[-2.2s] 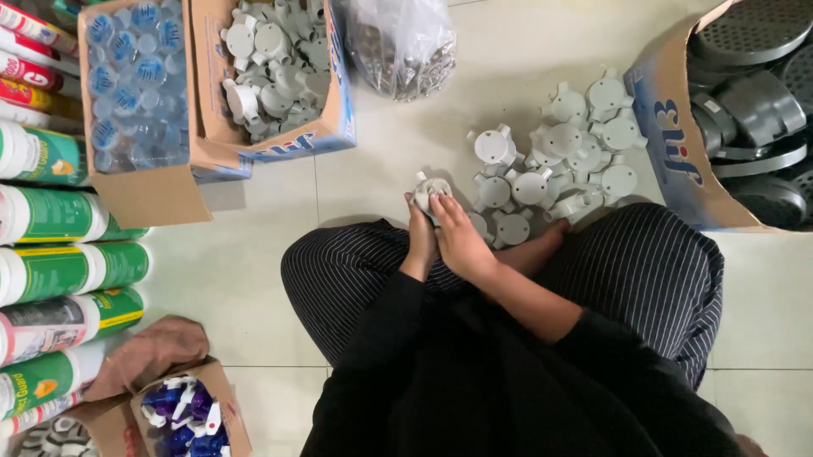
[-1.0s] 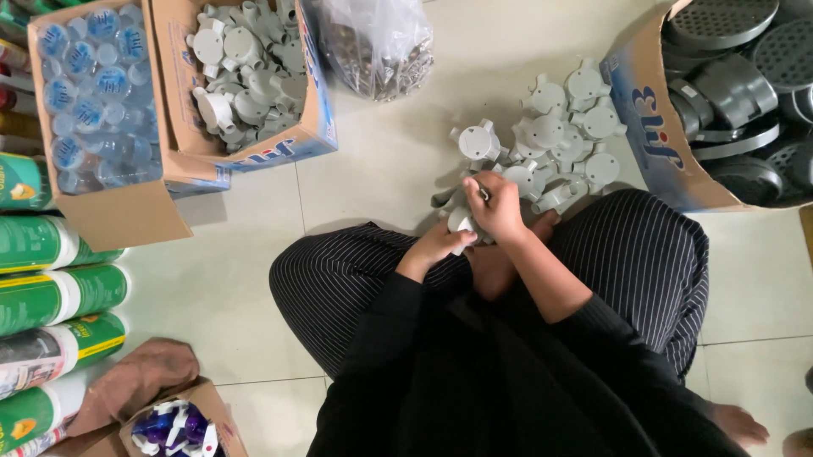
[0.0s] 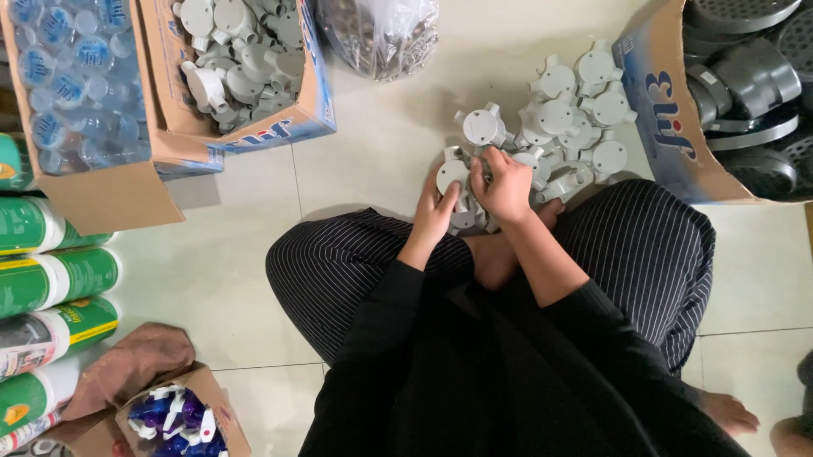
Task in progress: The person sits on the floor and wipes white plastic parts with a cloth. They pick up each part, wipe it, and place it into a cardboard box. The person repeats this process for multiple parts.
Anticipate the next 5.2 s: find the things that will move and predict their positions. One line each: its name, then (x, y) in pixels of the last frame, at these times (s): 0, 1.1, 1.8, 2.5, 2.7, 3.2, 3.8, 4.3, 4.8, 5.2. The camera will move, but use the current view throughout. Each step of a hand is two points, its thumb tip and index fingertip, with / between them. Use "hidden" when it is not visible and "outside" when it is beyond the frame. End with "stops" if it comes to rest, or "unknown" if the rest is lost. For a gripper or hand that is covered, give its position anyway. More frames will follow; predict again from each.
grey wiping cloth: (484, 173) (498, 157) (482, 180) (456, 189) (477, 156) (487, 149) (466, 166) (488, 181) (470, 193) (474, 187)
white round plastic junction box: (453, 178) (426, 160) (450, 173) hidden hidden hidden hidden hidden hidden hidden
white round plastic junction box: (464, 215) (464, 215) (464, 215) (464, 215) (464, 215) (443, 198) (446, 202) (461, 186) (459, 215) (475, 232)
left hand: (461, 173)/(444, 152) (416, 164)/(430, 152) (465, 185)/(454, 170) (319, 81)/(263, 77) (451, 189)/(427, 149) (462, 212)/(439, 183) (457, 183)/(463, 190) (452, 170)/(461, 173) (458, 186)/(455, 204) (467, 210)/(462, 212)
right hand: (474, 163)/(483, 167) (521, 137)/(499, 123) (471, 158)/(482, 177) (463, 158)/(461, 159) (501, 124)/(504, 140) (511, 139)/(507, 133) (468, 171)/(469, 160) (500, 152)/(476, 137) (454, 185)/(446, 184) (457, 178)/(461, 182)

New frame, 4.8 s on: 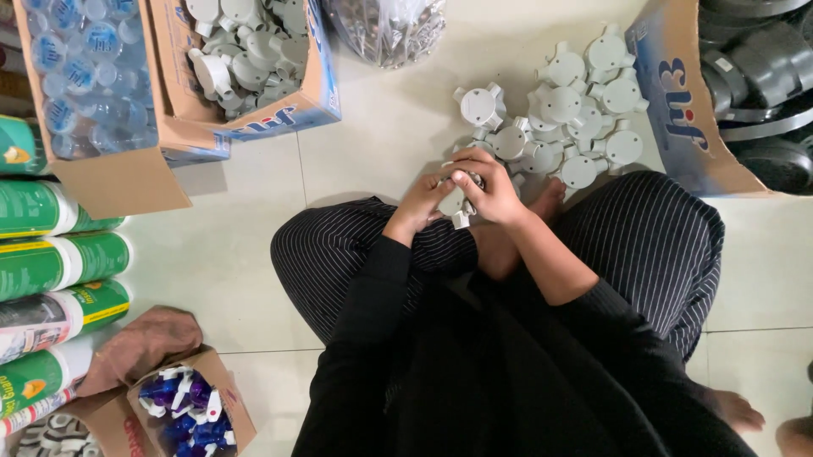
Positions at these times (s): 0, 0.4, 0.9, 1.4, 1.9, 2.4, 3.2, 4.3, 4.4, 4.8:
grey wiping cloth: (470, 180) (475, 176) (498, 161) (475, 160) (464, 164) (518, 148) (539, 129) (481, 158) (491, 150) (481, 178)
white round plastic junction box: (453, 201) (464, 217) (467, 179) (456, 185) (447, 158) (477, 176) (208, 45) stops
white round plastic junction box: (478, 105) (478, 105) (478, 105) (478, 105) (478, 105) (478, 105) (473, 101) (441, 191) (437, 183) (455, 184)
left hand: (459, 174)/(456, 192) (468, 198)/(463, 201) (482, 188)/(478, 150) (468, 176)/(472, 185) (446, 146)/(437, 140) (477, 175)/(479, 163) (485, 112)/(460, 79) (422, 162)/(457, 162) (412, 159)/(446, 164) (448, 172)/(451, 178)
right hand: (454, 172)/(446, 172) (458, 166)/(463, 170) (505, 132)/(495, 131) (459, 152)/(463, 154) (455, 159)/(450, 134) (493, 126)/(488, 149) (553, 104)/(534, 115) (485, 143)/(473, 157) (510, 142)/(493, 131) (467, 168)/(479, 173)

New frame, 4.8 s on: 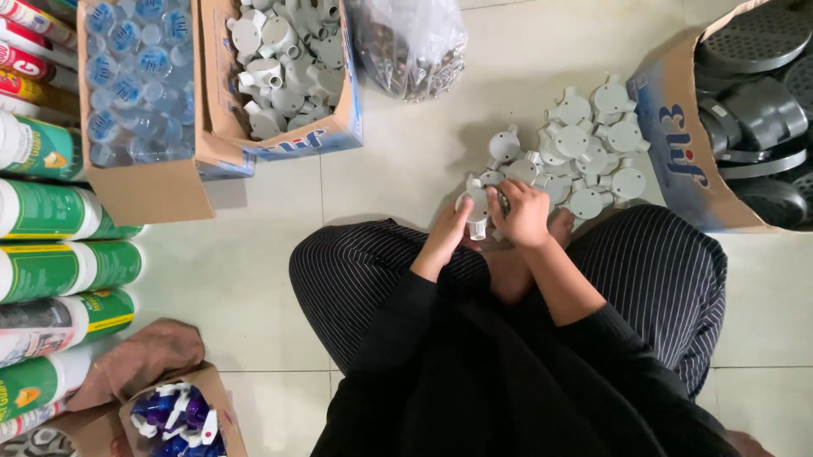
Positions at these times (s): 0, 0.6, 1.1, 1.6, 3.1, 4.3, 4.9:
grey wiping cloth: (500, 201) (502, 210) (532, 192) (481, 195) (478, 217) (536, 162) (476, 185)
white round plastic junction box: (474, 207) (477, 228) (487, 209) (461, 191) (412, 178) hidden hidden
white round plastic junction box: (521, 173) (521, 173) (521, 173) (521, 173) (521, 173) (487, 178) (467, 203)
left hand: (473, 192)/(471, 201) (490, 223)/(487, 230) (507, 207)/(496, 204) (479, 187)/(477, 190) (425, 185)/(408, 176) (475, 161)/(487, 170) (471, 167)/(482, 184)
right hand: (488, 190)/(499, 197) (485, 206)/(488, 207) (518, 177)/(517, 191) (475, 206)/(464, 168) (459, 189)/(461, 215) (553, 137)/(556, 121) (471, 181)/(470, 156)

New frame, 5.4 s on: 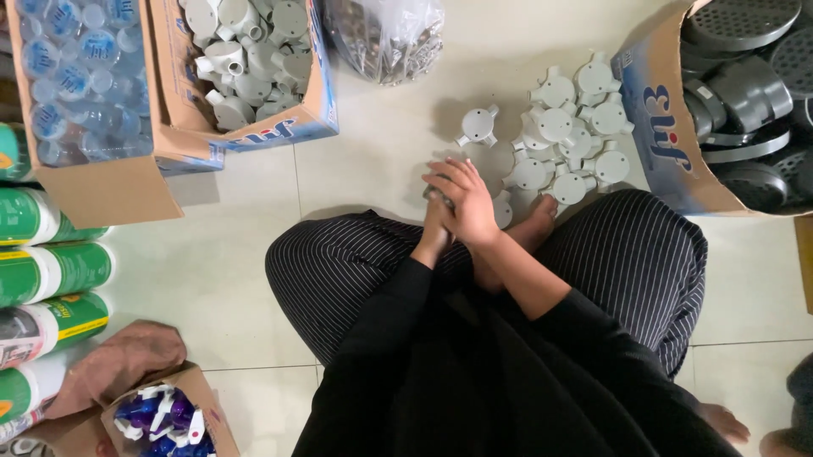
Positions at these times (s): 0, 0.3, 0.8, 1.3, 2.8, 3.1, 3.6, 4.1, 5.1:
grey wiping cloth: (440, 197) (469, 178) (480, 182) (466, 179) (487, 172) (439, 202) (458, 194) (481, 184) (436, 198)
white round plastic junction box: (445, 203) (453, 202) (453, 193) (438, 188) (445, 187) (438, 199) (425, 227) hidden hidden
white round plastic junction box: (465, 182) (465, 182) (465, 182) (465, 182) (465, 182) (465, 182) (465, 182) (465, 182) (434, 186)
left hand: (451, 175)/(459, 181) (442, 181)/(462, 195) (467, 194)/(470, 196) (405, 174)/(434, 180) (416, 170)/(445, 159) (410, 165)/(443, 150) (417, 189)/(444, 199) (289, 115)/(326, 88) (437, 187)/(460, 177)
right hand: (430, 195)/(424, 177) (455, 181)/(453, 164) (469, 177)/(466, 174) (452, 181)/(459, 170) (476, 166)/(477, 147) (424, 207)/(415, 186) (447, 181)/(439, 171) (470, 178)/(464, 168) (426, 207)/(431, 179)

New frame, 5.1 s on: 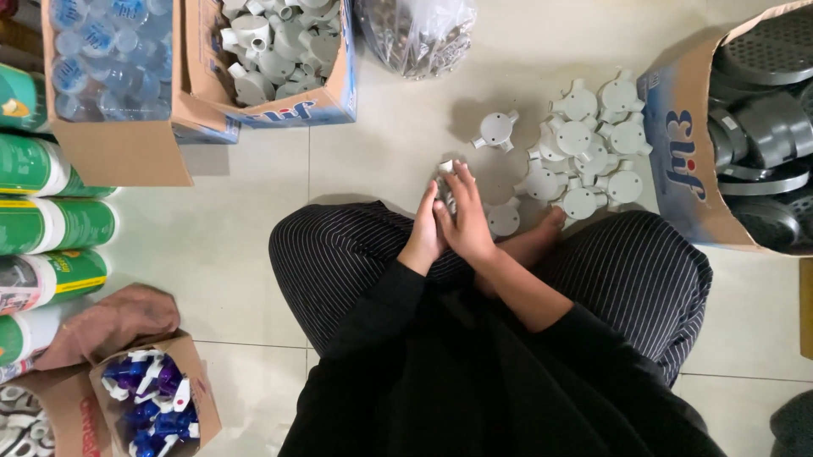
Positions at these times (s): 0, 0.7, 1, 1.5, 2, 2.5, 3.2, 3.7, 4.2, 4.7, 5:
grey wiping cloth: (447, 194) (469, 183) (462, 192) (487, 188) (490, 189) (499, 218) (456, 204) (508, 178) (492, 170) (473, 200) (533, 171)
white round plastic junction box: (446, 182) (450, 191) (457, 208) (468, 201) (464, 198) (468, 201) (450, 217) (470, 197) (460, 186) (450, 213) (298, 56)
left hand: (448, 183)/(472, 177) (442, 167)/(461, 188) (457, 173)/(469, 197) (489, 209)/(466, 216) (486, 206)/(464, 194) (469, 194)/(458, 188) (437, 177)/(470, 181) (480, 176)/(452, 174) (472, 173)/(459, 176) (444, 215)/(455, 203) (353, 108)/(330, 86)
right hand: (436, 202)/(444, 174) (484, 162)/(479, 144) (459, 189)/(457, 162) (481, 178)/(481, 170) (490, 169)/(489, 170) (493, 163)/(489, 177) (454, 206)/(444, 206) (535, 166)/(510, 175) (481, 170)/(488, 180) (455, 173)/(459, 194) (554, 142)/(533, 168)

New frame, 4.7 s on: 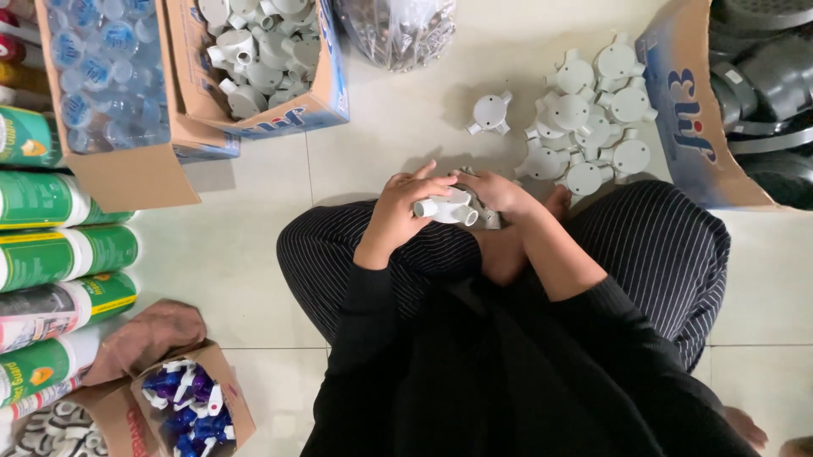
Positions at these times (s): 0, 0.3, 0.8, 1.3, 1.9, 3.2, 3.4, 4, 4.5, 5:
grey wiping cloth: (473, 190) (528, 155) (559, 147) (476, 168) (492, 185) (495, 199) (500, 187) (470, 190) (483, 187) (513, 175)
white round plastic junction box: (447, 207) (277, 71) (292, 14) (292, 14) (292, 14) (292, 14) (292, 14) (292, 14) (292, 14) hidden
white round plastic junction box: (506, 208) (506, 208) (515, 196) (469, 200) (472, 226) (484, 237) (482, 209) (470, 208) (477, 218) (263, 25)
left hand: (441, 210)/(449, 196) (334, 115)/(310, 97) (518, 212)/(513, 177) (455, 168)/(477, 164) (451, 191)/(483, 195) (478, 210)/(481, 227) (480, 202)/(474, 201) (457, 192)/(488, 192) (494, 231)/(493, 226) (295, 40)/(281, 44)
right hand: (451, 165)/(458, 185) (546, 122)/(528, 151) (597, 115)/(568, 130) (469, 180)/(476, 151) (492, 190)/(489, 196) (484, 191)/(502, 219) (483, 184)/(503, 197) (467, 183)/(463, 175) (483, 173)/(486, 193) (543, 137)/(522, 157)

